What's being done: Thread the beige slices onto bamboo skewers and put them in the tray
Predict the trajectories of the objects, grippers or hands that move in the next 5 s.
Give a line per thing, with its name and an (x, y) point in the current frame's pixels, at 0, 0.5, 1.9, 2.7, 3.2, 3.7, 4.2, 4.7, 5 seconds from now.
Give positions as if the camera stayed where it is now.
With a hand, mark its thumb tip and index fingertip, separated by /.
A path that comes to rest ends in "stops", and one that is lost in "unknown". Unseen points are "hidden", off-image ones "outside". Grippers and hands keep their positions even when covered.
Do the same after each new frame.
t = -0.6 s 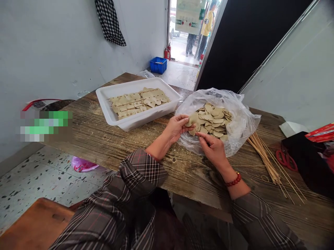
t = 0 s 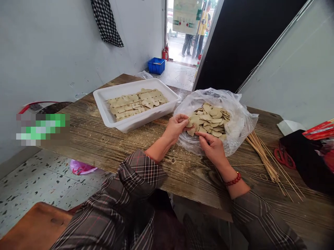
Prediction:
bamboo skewer: (194, 130) (193, 129) (197, 127) (211, 123) (211, 122) (195, 130) stops
beige slice: (194, 121) (194, 123) (200, 126) (211, 121) (210, 121) (195, 130) stops
beige slice: hidden hidden hidden (184, 121) (185, 121) (182, 116) (181, 114) (184, 115) (186, 116)
left hand: (192, 120)/(188, 120) (192, 124)/(190, 122) (201, 126)/(197, 132) (182, 123)/(183, 118) (185, 121)/(183, 120) (182, 116)/(179, 115) (181, 115)/(178, 114) (186, 117)/(182, 116) (188, 118)/(184, 118)
right hand: (200, 138)/(194, 134) (200, 137)/(194, 135) (202, 135)/(198, 135) (213, 128)/(208, 128) (213, 128)/(208, 128) (201, 137)/(197, 139) stops

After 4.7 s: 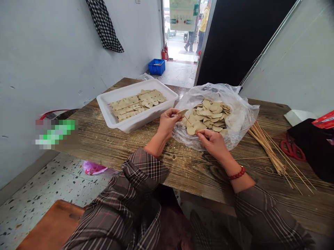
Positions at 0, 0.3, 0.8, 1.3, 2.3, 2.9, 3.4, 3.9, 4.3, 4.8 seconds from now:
bamboo skewer: (192, 126) (192, 126) (192, 126) (193, 127) (192, 126) (193, 125) (191, 125) (195, 124) (210, 116) (208, 117)
beige slice: (193, 128) (193, 128) (193, 128) (193, 129) (193, 128) (194, 127) (192, 126) (196, 126) (210, 118) (208, 119)
beige slice: (182, 112) (184, 113) (181, 112) (183, 115) (188, 116) (189, 118) (187, 119) (193, 119) (208, 111) (207, 112)
left hand: (184, 114)/(180, 114) (186, 115)/(182, 115) (181, 112)/(179, 112) (183, 114)/(180, 114) (188, 117)/(183, 118) (194, 119)/(194, 119) (192, 117)/(191, 119) (198, 118)/(198, 120) (191, 119)/(190, 118) (191, 127)/(191, 126)
right hand: (198, 135)/(195, 136) (199, 134)/(195, 135) (198, 135)/(195, 136) (198, 135)/(194, 135) (198, 134)/(195, 136) (198, 133)/(196, 135) (197, 133)/(194, 136) (198, 132)/(197, 136) (212, 123)/(209, 126) (210, 124)/(206, 127)

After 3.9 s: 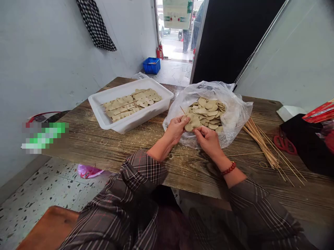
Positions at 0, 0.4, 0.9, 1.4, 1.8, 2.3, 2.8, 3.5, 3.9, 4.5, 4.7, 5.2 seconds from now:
bamboo skewer: (190, 122) (205, 114) (203, 115) (201, 116) (190, 121) (185, 125) stops
beige slice: (192, 125) (205, 116) (203, 117) (201, 118) (193, 124) (189, 129) stops
beige slice: (188, 118) (203, 109) (202, 111) (198, 111) (188, 118) (183, 123) stops
beige slice: hidden hidden (187, 120) (182, 116) (177, 112) (171, 109) (173, 110) (174, 113) (174, 113) (176, 112) stops
left hand: (193, 117)/(193, 119) (187, 118)/(185, 116) (187, 126)/(187, 125) (179, 115)/(178, 117) (174, 111)/(174, 110) (170, 111)/(166, 109) (172, 112)/(169, 110) stops
right hand: (194, 130)/(194, 135) (208, 121)/(205, 124) (206, 122)/(202, 125) (204, 123)/(201, 126) (196, 130)/(195, 134) (193, 134)/(192, 138) (193, 135)/(192, 139) (194, 134)/(192, 136) stops

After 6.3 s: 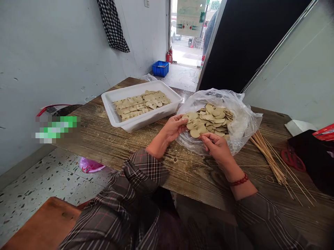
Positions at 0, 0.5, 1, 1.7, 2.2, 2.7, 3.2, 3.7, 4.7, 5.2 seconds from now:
bamboo skewer: (195, 127) (194, 126) (192, 126) (190, 127) (192, 125) (218, 113) (212, 118) (205, 122) (191, 130) (191, 130)
beige slice: (197, 131) (197, 131) (195, 132) (192, 130) (195, 131) (219, 120) (213, 123) (206, 127) (196, 135) (197, 135)
beige slice: (193, 125) (193, 124) (191, 124) (189, 123) (192, 125) (217, 113) (212, 116) (202, 120) (191, 129) (192, 129)
beige slice: (190, 117) (190, 117) (189, 116) (187, 115) (191, 118) (217, 106) (211, 110) (200, 113) (188, 124) (188, 123)
beige slice: hidden hidden hidden hidden hidden hidden (195, 123) (184, 116) (178, 112) (179, 112)
left hand: (191, 120)/(189, 117) (183, 113)/(188, 114) (189, 116)/(195, 115) (189, 115)/(191, 113) (194, 119)/(197, 117) (189, 117)/(189, 116) (196, 129)/(195, 128) (183, 118)/(181, 113) (175, 112)/(172, 112) (176, 113)/(174, 113)
right hand: (201, 137)/(198, 140) (201, 137)/(198, 140) (199, 138)/(196, 141) (198, 139)/(194, 141) (199, 138)/(197, 142) (221, 126)/(217, 129) (216, 128)/(212, 131) (210, 132)/(206, 135) (201, 141)/(200, 144) (201, 140)/(199, 143)

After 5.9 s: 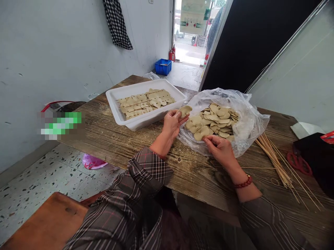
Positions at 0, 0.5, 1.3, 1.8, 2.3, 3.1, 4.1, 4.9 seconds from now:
beige slice: (200, 135) (200, 134) (200, 134) (201, 134) (202, 131) (202, 131) (196, 131) (196, 129)
beige slice: (193, 123) (192, 122) (192, 121) (193, 121) (195, 119) (195, 118) (190, 119) (189, 117)
beige slice: (185, 110) (183, 111) (185, 110) (187, 111) (191, 113) (190, 113) (187, 112) (185, 113)
left hand: (181, 112)/(179, 112) (180, 112)/(179, 111) (183, 111)/(180, 111) (186, 113)/(182, 112) (190, 112)/(186, 113) (190, 115)/(187, 113) (188, 109)/(190, 109) (189, 111)/(191, 111)

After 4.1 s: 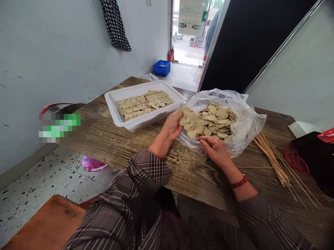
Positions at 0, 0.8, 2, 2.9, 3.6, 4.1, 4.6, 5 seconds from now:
bamboo skewer: (191, 126) (190, 125) (162, 92) (144, 114) (134, 115) hidden hidden hidden
beige slice: (195, 131) (195, 129) (170, 94) (151, 111) (138, 110) hidden hidden hidden
beige slice: (191, 125) (191, 124) (162, 91) (144, 114) (133, 114) hidden hidden hidden
beige slice: (188, 119) (187, 118) (153, 88) (136, 116) (128, 116) hidden hidden hidden
beige slice: (185, 113) (183, 114) (146, 86) (129, 119) (124, 119) hidden hidden hidden
bamboo skewer: (256, 167) (256, 167) (256, 167) (256, 167) (256, 167) (256, 167) (236, 166) (237, 135)
left hand: (186, 110)/(188, 110) (187, 112)/(189, 112) (205, 133)/(205, 129) unknown
right hand: (201, 140)/(197, 141) (201, 139)/(198, 141) (177, 97)/(176, 98) (155, 109)/(154, 112) (140, 113)/(145, 119) (248, 121)/(240, 123) (235, 165)/(232, 166) (237, 139)/(233, 139)

